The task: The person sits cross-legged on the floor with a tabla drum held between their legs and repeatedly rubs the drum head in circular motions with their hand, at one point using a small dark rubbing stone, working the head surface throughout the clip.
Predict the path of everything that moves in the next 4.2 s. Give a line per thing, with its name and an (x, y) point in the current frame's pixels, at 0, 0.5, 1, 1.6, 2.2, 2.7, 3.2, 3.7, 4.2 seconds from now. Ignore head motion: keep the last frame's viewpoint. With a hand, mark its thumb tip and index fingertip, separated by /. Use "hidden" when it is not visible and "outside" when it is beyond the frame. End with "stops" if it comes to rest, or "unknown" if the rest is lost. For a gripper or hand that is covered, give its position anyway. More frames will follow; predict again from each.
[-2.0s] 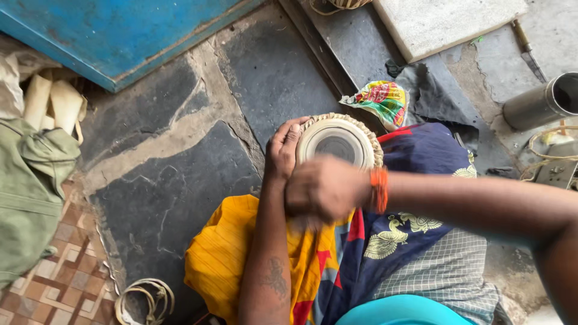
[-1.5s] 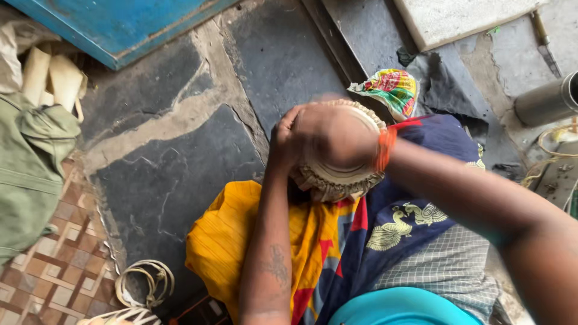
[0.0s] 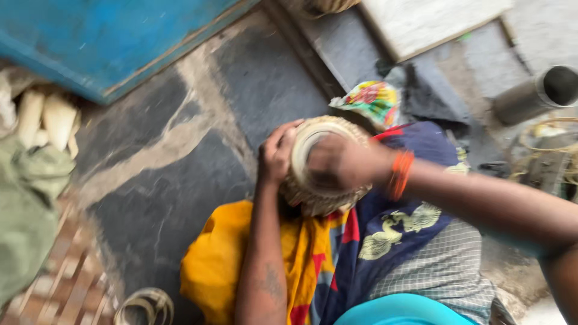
left hand: (291, 131)/(300, 125) (291, 129)/(299, 124) (291, 132)/(299, 125) (291, 131)/(297, 124) (289, 132)/(297, 125) (287, 134)/(295, 130) (287, 132)/(294, 127) (291, 135)/(295, 123) (288, 146)/(276, 133)
right hand: (331, 176)/(316, 162) (332, 169)/(330, 152) (322, 173)/(326, 153) (312, 174)/(315, 151) (315, 185)/(303, 169) (295, 176)/(286, 161) (306, 212)/(306, 200) (308, 173)/(313, 157) (326, 198)/(315, 181)

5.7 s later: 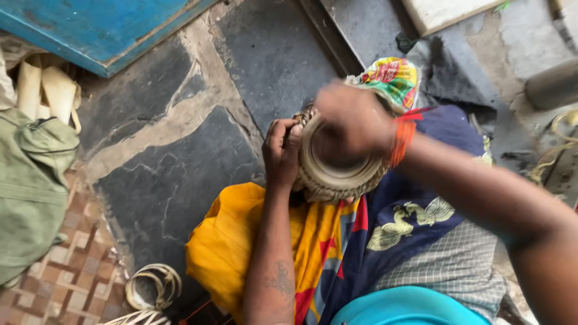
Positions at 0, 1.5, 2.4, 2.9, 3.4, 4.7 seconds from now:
right hand: (324, 145)/(329, 122) (307, 166)/(298, 148) (303, 161)/(303, 147) (306, 170)/(307, 148) (337, 190)/(338, 160) (339, 187)/(342, 168)

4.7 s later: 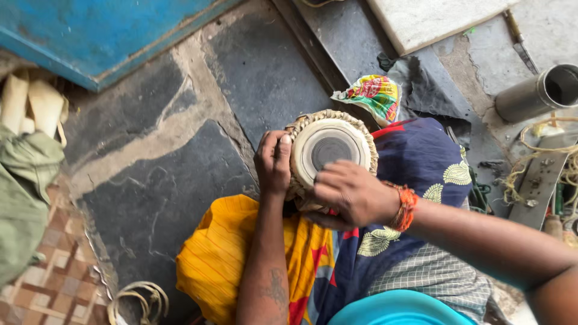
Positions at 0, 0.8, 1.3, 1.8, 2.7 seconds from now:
small tabla drum with braided rim: (331, 153) (331, 156) (325, 158) (314, 145) (298, 153)
left hand: (284, 138)/(287, 136) (284, 133)/(287, 131) (282, 131)/(286, 126) (270, 130)/(267, 123) (306, 116)/(305, 117)
right hand: (327, 197)/(330, 179) (308, 174)/(313, 157) (291, 160)/(289, 147) (282, 171)/(277, 155) (309, 194)/(324, 128)

